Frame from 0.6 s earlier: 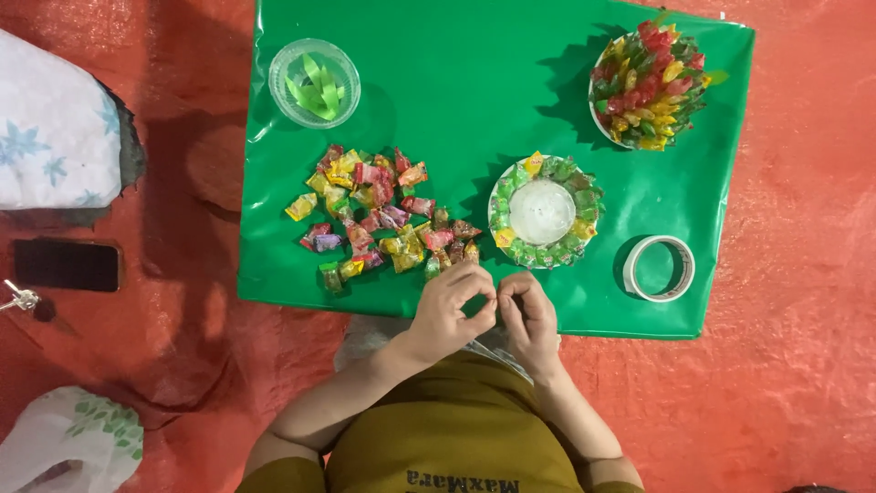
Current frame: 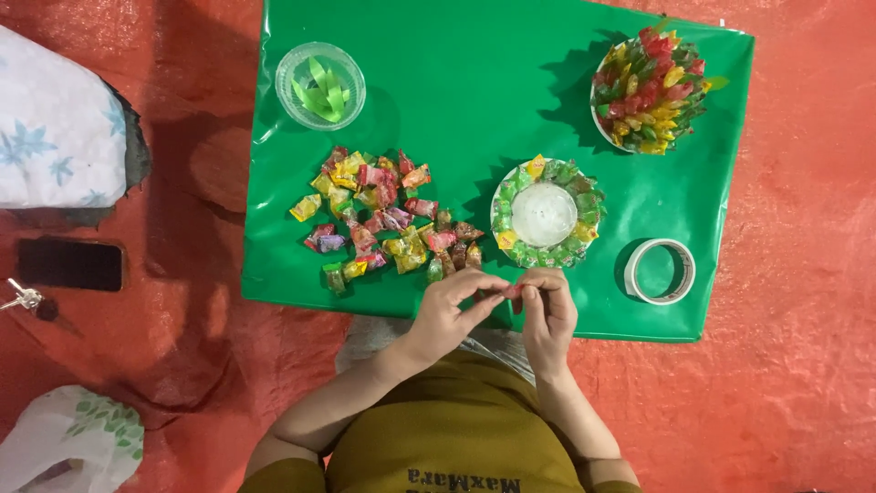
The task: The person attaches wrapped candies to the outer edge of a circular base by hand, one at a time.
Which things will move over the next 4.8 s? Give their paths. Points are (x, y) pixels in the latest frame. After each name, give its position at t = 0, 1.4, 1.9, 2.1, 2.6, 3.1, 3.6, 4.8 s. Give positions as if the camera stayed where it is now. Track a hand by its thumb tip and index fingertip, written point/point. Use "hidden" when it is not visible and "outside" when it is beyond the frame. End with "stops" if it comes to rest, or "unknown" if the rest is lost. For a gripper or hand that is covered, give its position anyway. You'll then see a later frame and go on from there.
small pink wrapped candy: (512, 292) (515, 306) (521, 321) (515, 309) (512, 308) (511, 299) (483, 283) (481, 284)
red wrapped candy: (386, 190) (386, 190) (386, 190) (386, 190) (386, 190) (386, 190) (405, 191) (363, 129)
left hand: (502, 296)/(509, 284) (502, 306)/(503, 307) (507, 322)/(511, 326) (499, 311)/(505, 307) (508, 312)/(510, 304) (393, 210)/(371, 200) (409, 207)/(396, 195) (366, 145)/(356, 125)
right hand: (529, 286)/(523, 286) (533, 298)/(527, 304) (531, 308)/(527, 313) (534, 302)/(534, 311) (524, 308)/(524, 304) (520, 298)/(521, 295) (495, 288)/(495, 281) (497, 287)/(496, 284)

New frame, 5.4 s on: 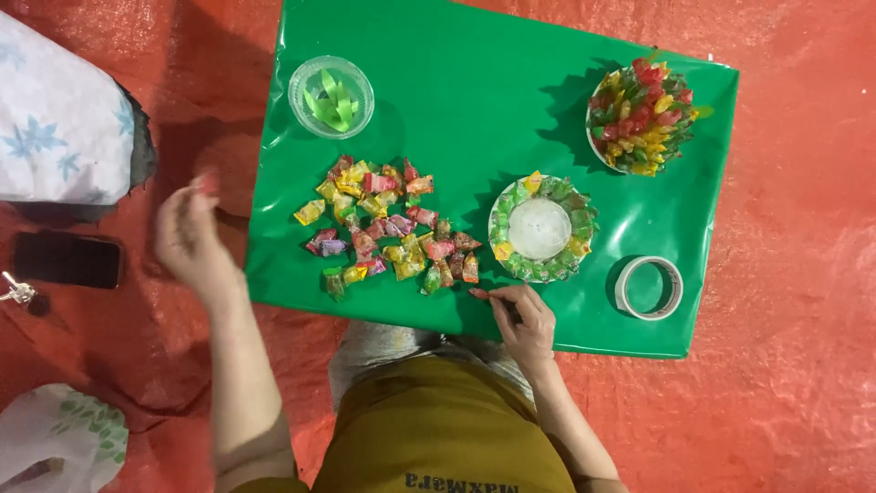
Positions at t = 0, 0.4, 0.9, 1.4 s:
red wrapped candy: (207, 182) (184, 240) hidden hidden
left hand: (195, 195)/(193, 189) (195, 242)/(185, 242) (204, 265)/(197, 263) (202, 276)/(194, 279)

